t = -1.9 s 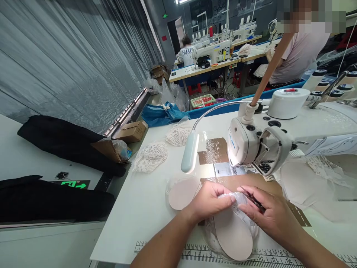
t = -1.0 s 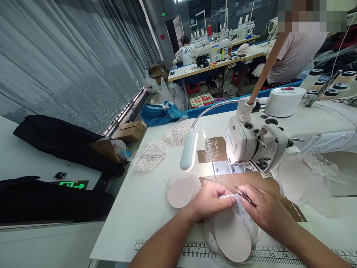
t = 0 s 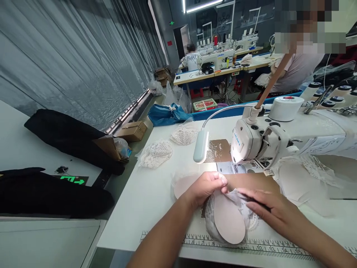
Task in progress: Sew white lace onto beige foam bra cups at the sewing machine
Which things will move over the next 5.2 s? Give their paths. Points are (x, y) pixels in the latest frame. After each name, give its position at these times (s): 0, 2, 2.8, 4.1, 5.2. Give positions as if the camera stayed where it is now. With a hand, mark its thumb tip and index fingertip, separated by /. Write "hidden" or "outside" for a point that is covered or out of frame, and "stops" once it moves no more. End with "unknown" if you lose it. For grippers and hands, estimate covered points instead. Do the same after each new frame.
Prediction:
black thread snips: (255, 201) hidden (288, 194) stops
beige bra cup with white lace: (229, 218) (240, 197) (224, 180) stops
right hand: (248, 204)/(237, 192) (249, 188)/(244, 191) (248, 187)/(241, 189) (255, 186)/(241, 182) (254, 181)/(237, 175)

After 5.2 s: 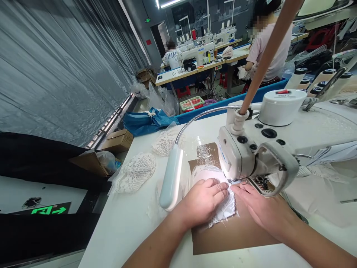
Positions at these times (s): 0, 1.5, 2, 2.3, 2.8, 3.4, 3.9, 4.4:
black thread snips: (295, 211) (295, 211) (295, 211) (281, 200) (263, 186) (266, 211) (253, 220) (254, 222)
beige bra cup with white lace: (216, 194) (213, 192) (213, 189) (210, 188) (216, 220) (226, 242) (241, 264) (243, 266)
left hand: (222, 201)/(229, 193) (224, 197)/(226, 183) (221, 192)/(224, 183) (218, 191)/(220, 178) (225, 230)/(222, 203) (225, 214)/(223, 188) (246, 231)/(233, 221) (244, 234)/(243, 226)
right hand: (252, 195)/(232, 187) (253, 200)/(234, 193) (251, 199)/(233, 191) (258, 192)/(246, 190) (276, 194)/(263, 189) (251, 206)/(247, 205) (238, 218)/(250, 229) (250, 222)/(245, 221)

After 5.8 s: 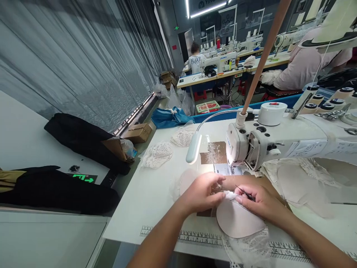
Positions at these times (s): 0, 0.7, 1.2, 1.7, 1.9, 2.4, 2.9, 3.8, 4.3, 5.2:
black thread snips: (247, 194) (249, 199) (256, 188) (258, 203) (237, 189) (238, 187) (238, 188) (244, 190) (236, 191) (240, 182)
beige bra cup with white lace: (241, 220) (242, 223) (247, 215) (264, 229) stops
beige bra cup with white lace: (186, 182) (186, 182) (206, 179) (210, 196) (211, 198) (217, 211) (217, 212) (218, 211) (219, 214) (220, 216)
left hand: (227, 197)/(227, 186) (234, 201)/(235, 199) (209, 172)/(206, 162) (215, 179)/(215, 182) (217, 180)/(218, 184) (229, 196)/(227, 189) (229, 195)/(230, 195) (228, 194)/(227, 195) (231, 198)/(228, 199) (233, 200)/(230, 201)
right hand: (235, 197)/(242, 204) (239, 202)/(241, 206) (245, 190)/(241, 185) (249, 200)/(249, 204) (228, 193)/(226, 188) (228, 190)/(232, 196) (235, 186)/(229, 190) (235, 192)/(233, 195) (229, 193)/(227, 196) (230, 182)/(235, 189)

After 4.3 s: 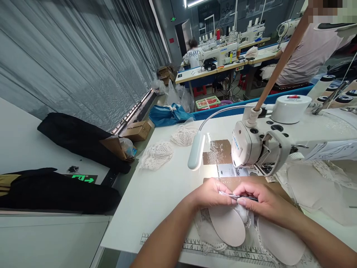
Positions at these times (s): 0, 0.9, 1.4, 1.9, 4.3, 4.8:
black thread snips: (245, 197) (248, 186) (248, 201) (247, 194) hidden hidden
beige bra cup with white lace: (280, 239) (280, 239) (280, 239) (280, 239) hidden (180, 141)
beige bra cup with white lace: (226, 223) (227, 224) (225, 220) (231, 218) (230, 222) (149, 157)
left hand: (240, 205)/(236, 204) (241, 206)/(237, 206) (219, 206)/(219, 198) (233, 203)/(230, 194) (219, 219)/(217, 217) (142, 157)/(149, 149)
right hand: (237, 199)/(234, 201) (237, 185)/(242, 193) (235, 202)/(243, 210) (234, 193)/(240, 202) unknown

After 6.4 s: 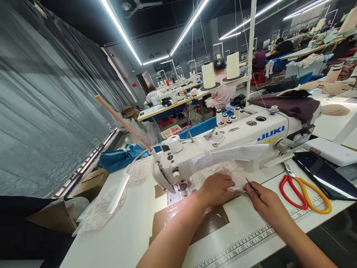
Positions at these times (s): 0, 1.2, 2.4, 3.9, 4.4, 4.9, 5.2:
black thread snips: (254, 189) (255, 203) hidden hidden (230, 234) stops
beige bra cup with white lace: (233, 181) (218, 217) outside (120, 242) (100, 267) stops
left hand: (232, 192)/(236, 187) (209, 205)/(215, 203) (117, 255)/(128, 258) (125, 267)/(127, 246) outside unknown
right hand: (246, 187)/(248, 196) (240, 206)/(240, 199) (174, 260)/(172, 225) unknown

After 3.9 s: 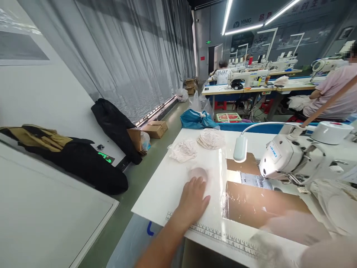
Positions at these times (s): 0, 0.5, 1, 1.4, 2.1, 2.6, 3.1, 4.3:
beige bra cup with white lace: (197, 177) (184, 182) stops
beige bra cup with white lace: hidden outside outside (274, 259) (264, 233) (267, 239) (260, 245) (250, 209)
left hand: (206, 196)/(205, 184) outside/(252, 237) unknown

